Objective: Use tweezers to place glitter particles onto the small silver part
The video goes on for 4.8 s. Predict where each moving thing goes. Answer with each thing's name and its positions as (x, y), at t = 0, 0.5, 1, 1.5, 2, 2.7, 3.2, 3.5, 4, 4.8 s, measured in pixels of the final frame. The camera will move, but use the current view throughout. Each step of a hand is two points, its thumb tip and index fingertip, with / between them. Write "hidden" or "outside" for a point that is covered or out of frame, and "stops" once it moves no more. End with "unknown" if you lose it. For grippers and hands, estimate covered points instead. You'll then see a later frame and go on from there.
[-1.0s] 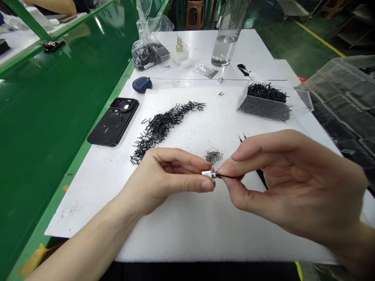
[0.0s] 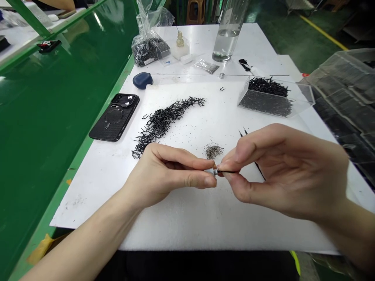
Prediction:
small silver metal block: (212, 172) (212, 169) (210, 164) (213, 173) (216, 181) (216, 181) (216, 181) (216, 180) (196, 154) (209, 174)
black tweezers: (257, 164) (257, 164) (257, 164) (257, 164) (257, 164) (257, 164) (257, 164) (257, 164) (294, 167) (253, 134)
small black U-shaped piece: (228, 172) (229, 169) (236, 161) (244, 142) (237, 145) (245, 136) hidden hidden hidden hidden
left hand: (218, 187)/(212, 166) (217, 183)/(215, 162) (218, 178)/(216, 152) (222, 189)/(224, 196) (219, 197)/(245, 149) (203, 168)/(233, 144) (215, 184)/(229, 177) (213, 182)/(226, 178) (197, 157)/(200, 147) (207, 177)/(209, 172)
right hand: (227, 173)/(234, 166) (228, 174)/(240, 157) (230, 167)/(250, 146) (240, 149)/(261, 119) (236, 152)/(256, 123) (237, 150)/(259, 129) (303, 75)/(304, 71) (332, 72)/(314, 78) (254, 141)/(249, 137) (225, 152)/(223, 149)

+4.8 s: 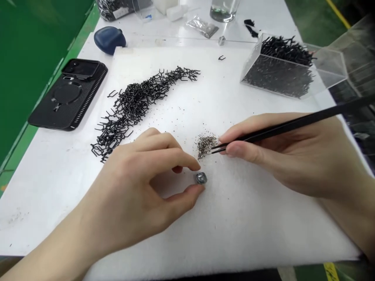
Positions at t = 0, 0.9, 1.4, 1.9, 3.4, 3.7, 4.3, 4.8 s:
black tweezers: (296, 124) (273, 136) (272, 141) (272, 140) (271, 145) (272, 146) (276, 139) (271, 142)
left hand: (198, 182)/(200, 175) (200, 181)/(203, 179) (195, 180)/(202, 179) (195, 178)/(202, 177) (199, 180)/(207, 176) (198, 180)/(208, 181) (201, 177)/(194, 187) (198, 179)/(210, 179)
right hand: (224, 150)/(222, 144) (220, 154)/(223, 149) (217, 158)/(217, 153) (218, 157)/(220, 153) (225, 180)/(221, 173) (226, 179)/(221, 173) (224, 172)/(223, 170) (222, 172)/(220, 171)

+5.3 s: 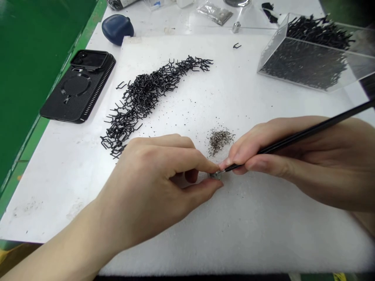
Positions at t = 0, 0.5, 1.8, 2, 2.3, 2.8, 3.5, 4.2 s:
black tweezers: (300, 135) (299, 138) (296, 136) (294, 138) (300, 132) (303, 127) (302, 130) (303, 130)
left hand: (211, 175)/(223, 175) (209, 175)/(220, 175) (211, 177)/(222, 178) (211, 176)/(223, 178) (207, 176)/(219, 178) (206, 178)/(213, 171) (205, 175)/(208, 177) (209, 176)/(207, 177)
right hand: (241, 171)/(238, 167) (241, 172)/(238, 166) (241, 169)/(239, 165) (243, 167)/(239, 166) (243, 154)/(244, 154) (236, 153)/(235, 147) (235, 155)/(235, 149) (244, 157)/(245, 155)

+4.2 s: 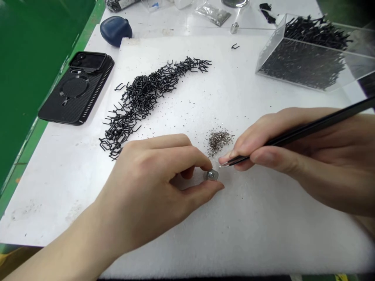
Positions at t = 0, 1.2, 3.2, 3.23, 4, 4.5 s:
black tweezers: (302, 131) (290, 146) (333, 110) (337, 105) (313, 174) (313, 174)
left hand: (209, 177)/(207, 178) (214, 175)/(200, 179) (211, 177)/(199, 177) (211, 177)/(200, 176) (216, 191)/(209, 175) (214, 187)/(213, 178)
right hand: (243, 158)/(244, 156) (242, 175)/(234, 170) (261, 138)/(267, 116) (266, 134)/(271, 115) (233, 70)/(221, 74) (192, 69)/(193, 58)

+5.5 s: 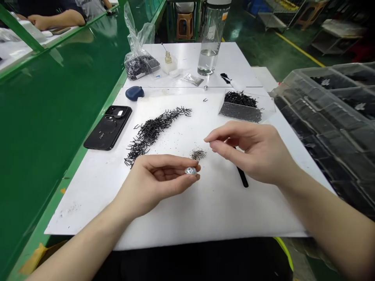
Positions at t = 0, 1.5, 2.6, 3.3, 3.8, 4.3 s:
small black U-shaped piece: hidden (195, 168) (196, 168) (202, 173) stops
left hand: (198, 178)/(198, 165) (193, 179)/(191, 162) (192, 180)/(190, 162) (193, 180)/(190, 167) (194, 181)/(192, 167) (197, 181)/(193, 166)
right hand: (212, 146)/(207, 145) (205, 174)/(194, 141) (210, 167)/(195, 152) (207, 173)/(199, 168) (206, 173)/(201, 172) (208, 174)/(207, 170)

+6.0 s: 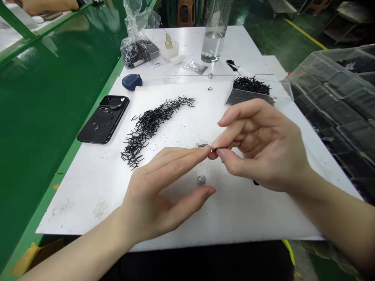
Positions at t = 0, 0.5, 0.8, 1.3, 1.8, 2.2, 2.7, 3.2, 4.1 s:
black tweezers: (255, 181) (255, 181) (255, 181) (255, 181) (255, 181) (251, 153) (250, 95) (241, 115) (239, 121)
left hand: (205, 195)/(226, 152) (193, 181)/(219, 151) (184, 173)/(217, 156) (192, 171)/(206, 148) (198, 177)/(206, 168) (199, 178)/(201, 175) (196, 179)/(203, 173) (197, 178)/(204, 173) (199, 177)/(204, 174)
right hand: (220, 154)/(221, 128) (216, 154)/(227, 126) (213, 158)/(230, 127) (288, 69)/(293, 64) (250, 111)/(254, 108) (237, 143)/(231, 134) (241, 101)/(230, 110) (219, 145)/(217, 137) (218, 146)/(217, 139)

